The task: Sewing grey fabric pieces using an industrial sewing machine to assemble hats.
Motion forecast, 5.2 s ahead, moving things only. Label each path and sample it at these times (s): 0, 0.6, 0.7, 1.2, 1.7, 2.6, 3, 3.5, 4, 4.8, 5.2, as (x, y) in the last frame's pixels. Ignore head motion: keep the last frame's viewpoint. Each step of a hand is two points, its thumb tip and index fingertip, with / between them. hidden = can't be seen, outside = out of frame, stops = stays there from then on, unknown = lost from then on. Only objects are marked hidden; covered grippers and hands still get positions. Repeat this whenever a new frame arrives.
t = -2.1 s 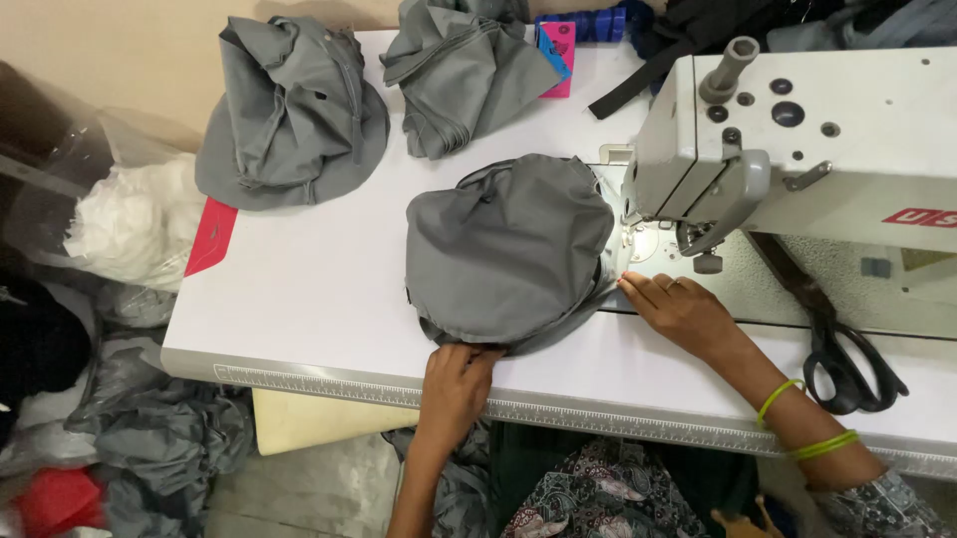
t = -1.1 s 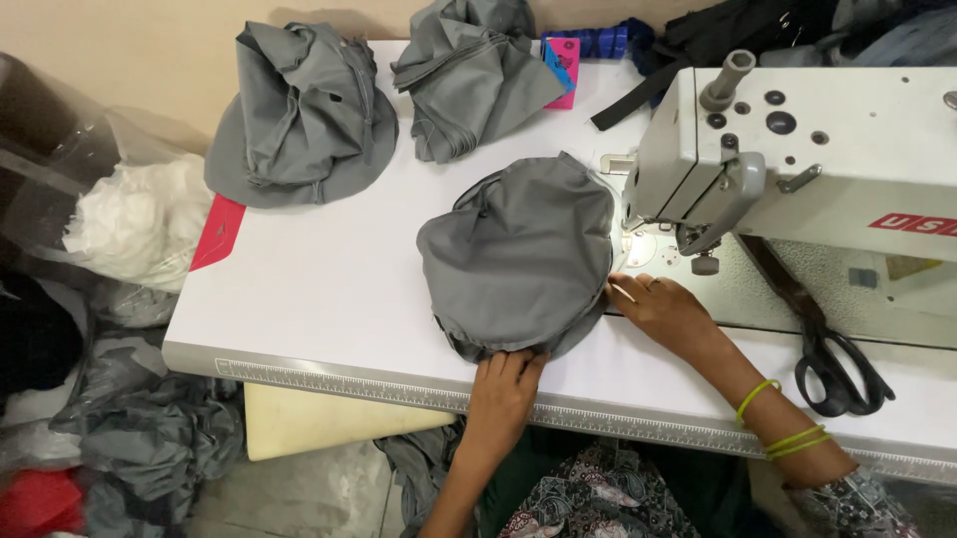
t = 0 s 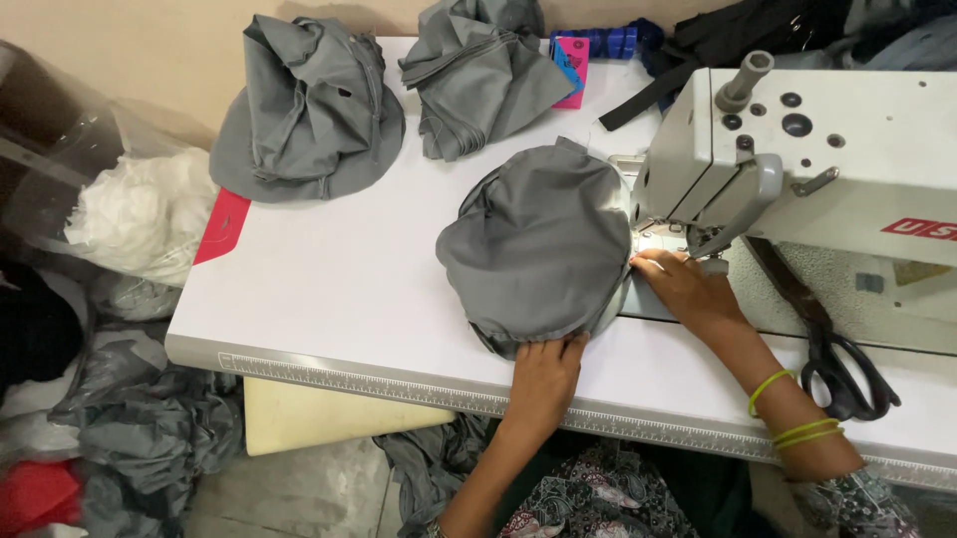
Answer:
grey fabric cap with pale inner band: (535, 247) (536, 245) (537, 243) (533, 237) (537, 226) (537, 211) (538, 211) (540, 205) stops
left hand: (575, 358)/(583, 333) (582, 351)/(590, 327) (583, 352)/(590, 327) (586, 339)/(593, 315) (598, 319)/(601, 292) (613, 291)/(615, 275) (616, 292)/(613, 278) (622, 278)/(622, 268) (604, 322)/(624, 302) (565, 304)/(570, 295) (572, 309)/(574, 301)
right hand: (661, 281)/(636, 260) (661, 307)/(631, 285) (659, 306)/(630, 286) (658, 295)/(630, 272) (655, 288)/(623, 269) (660, 279)/(631, 258) (656, 288)/(630, 269) (656, 278)/(633, 255) (650, 285)/(624, 264) (637, 297)/(620, 279) (638, 301)/(621, 281)

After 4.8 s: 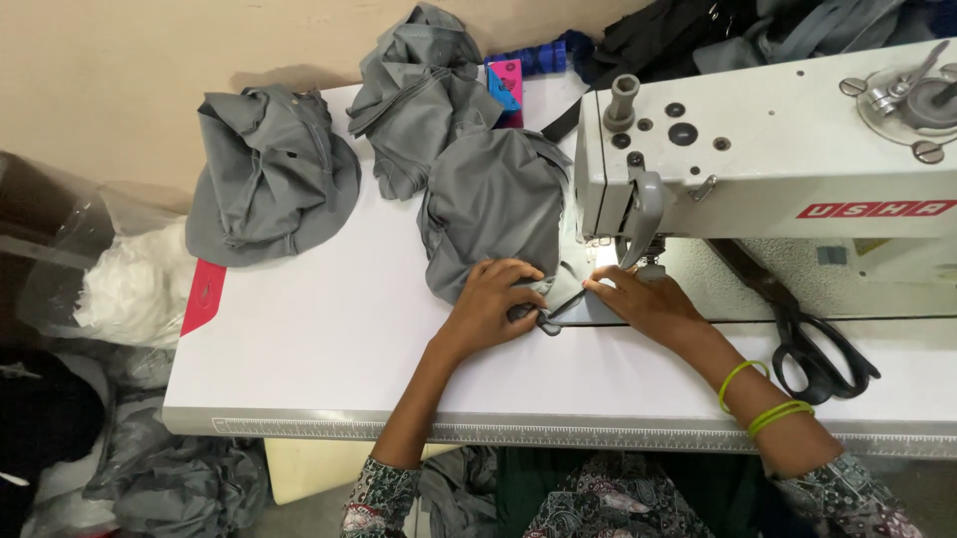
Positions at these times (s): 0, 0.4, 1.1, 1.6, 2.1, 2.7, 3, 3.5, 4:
grey fabric cap with pale inner band: (498, 217) (496, 221) (493, 234) (494, 234) (488, 244) stops
left hand: (534, 316)/(538, 307) (542, 320)/(542, 312) (562, 312)/(564, 303) (565, 309)/(569, 299) (569, 297)/(576, 281) (554, 290)/(580, 274) (549, 285)/(569, 271) (571, 281)/(571, 271) (569, 301)/(581, 286)
right hand: (609, 297)/(590, 282) (611, 301)/(591, 283) (610, 299)/(592, 280) (613, 301)/(593, 283) (612, 287)/(600, 266) (614, 291)/(608, 269) (608, 296)/(589, 280) (599, 311)/(595, 299) (598, 325)/(590, 306)

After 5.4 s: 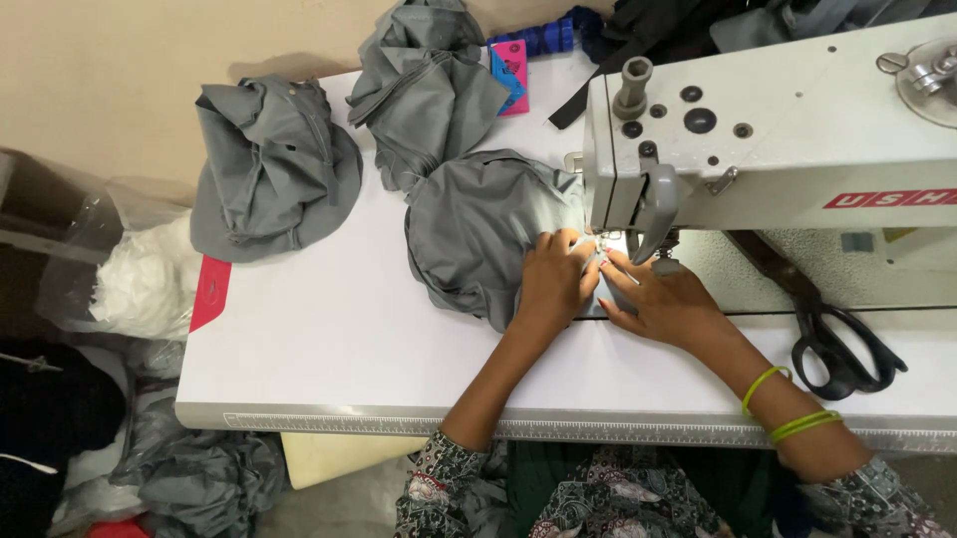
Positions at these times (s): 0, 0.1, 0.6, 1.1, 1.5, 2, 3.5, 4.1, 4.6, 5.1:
grey fabric cap with pale inner band: (490, 236) (491, 235) (483, 236) (476, 279) (478, 279) (478, 256) (468, 259) (467, 264) (464, 274) (467, 279)
left hand: (593, 266)/(591, 244) (593, 266)/(591, 243) (588, 277)/(582, 247) (390, 317)/(343, 274) (521, 375)/(491, 317) (468, 217)/(457, 203) (587, 279)/(592, 270) (586, 283)/(590, 272) (578, 281)/(578, 274) (585, 285)/(584, 282)
right hand: (606, 307)/(612, 269) (608, 306)/(611, 267) (610, 299)/(605, 264) (607, 305)/(606, 268) (588, 337)/(598, 296) (549, 366)/(567, 299) (566, 342)/(575, 307) (571, 341)/(578, 314) (567, 347)/(571, 310) (577, 342)/(582, 327)

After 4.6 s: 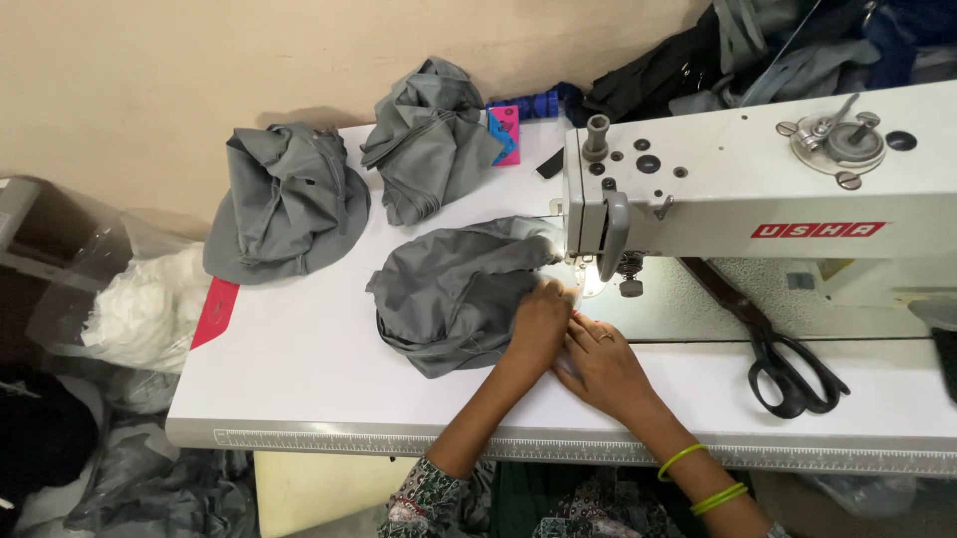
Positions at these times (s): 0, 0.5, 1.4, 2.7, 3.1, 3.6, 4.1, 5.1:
grey fabric cap with pale inner band: (465, 294) (468, 300) (472, 305) (470, 304) (485, 301) (481, 298) stops
left hand: (568, 307)/(568, 301) (574, 312)/(574, 310) (576, 313)/(578, 306) (569, 304)/(571, 298) (511, 340)/(503, 315) (403, 341)/(403, 326) (395, 329)/(374, 308) (390, 343)/(388, 336)
right hand: (556, 363)/(561, 330) (565, 360)/(571, 347) (556, 374)/(563, 355) (550, 379)/(562, 337) (545, 379)/(557, 333) (528, 403)/(526, 361) (523, 407)/(518, 366) (529, 338)/(530, 323)

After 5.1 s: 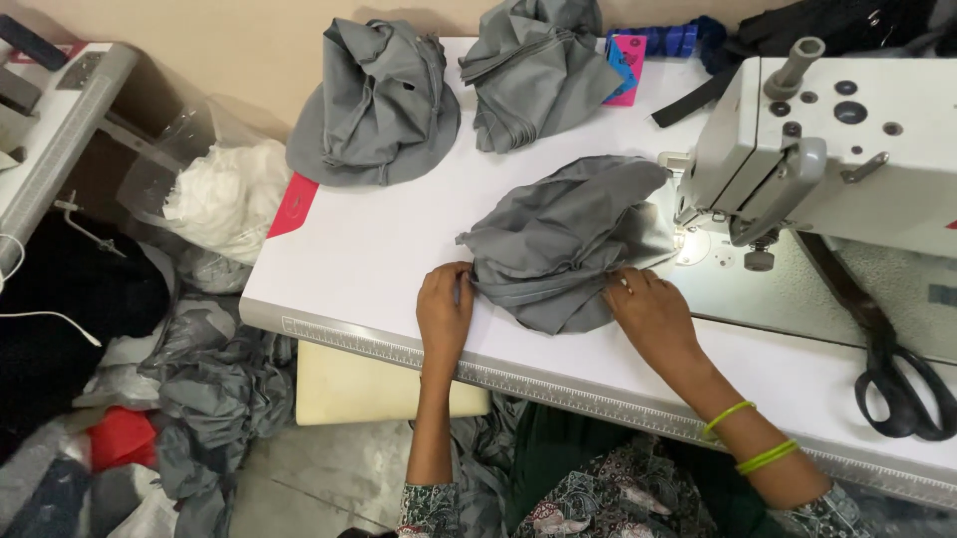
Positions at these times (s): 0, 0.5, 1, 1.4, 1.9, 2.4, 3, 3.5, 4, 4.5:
left hand: (465, 276)/(465, 268) (464, 275)/(464, 267) (461, 287)/(460, 283) (507, 310)/(504, 295) (451, 310)/(456, 299) (479, 325)/(491, 310) (474, 311)/(481, 300) (475, 312)/(480, 302) (473, 314)/(482, 302) (481, 307)/(483, 297)
right hand: (611, 297)/(615, 283) (561, 422)/(544, 403) (560, 307)/(548, 294) (560, 286)/(552, 274) (586, 330)/(560, 312) (574, 329)/(556, 312) (574, 349)/(550, 328) (565, 348)/(537, 326) (572, 342)/(544, 323) (567, 340)/(549, 318)

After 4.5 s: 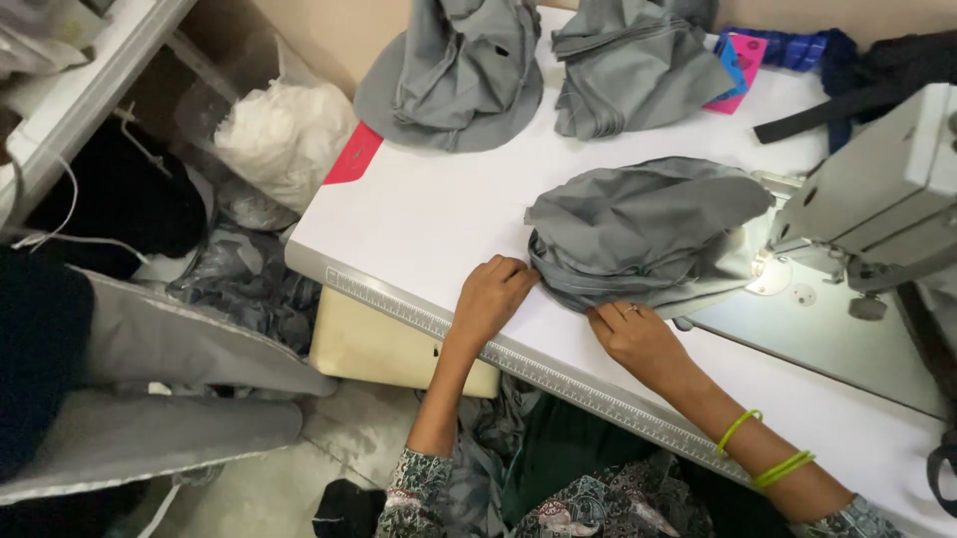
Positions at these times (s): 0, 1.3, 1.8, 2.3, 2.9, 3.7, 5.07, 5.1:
grey fabric cap with pale inner band: (643, 235) (644, 237) (639, 245) (630, 248) (640, 250) (648, 248) (660, 225) (661, 224)
left hand: (531, 284)/(535, 274) (618, 342)/(627, 314) (628, 356)/(635, 342) (635, 344)/(648, 335) (663, 351)/(675, 341) (689, 352)/(701, 333) (727, 314)/(730, 304) (728, 313)/(731, 303)
right hand: (612, 333)/(597, 308) (659, 347)/(648, 326) (729, 340)/(717, 308) (735, 336)/(713, 306) (753, 327)/(732, 297) (767, 334)/(737, 303) (768, 313)/(750, 286) (768, 311)/(751, 285)

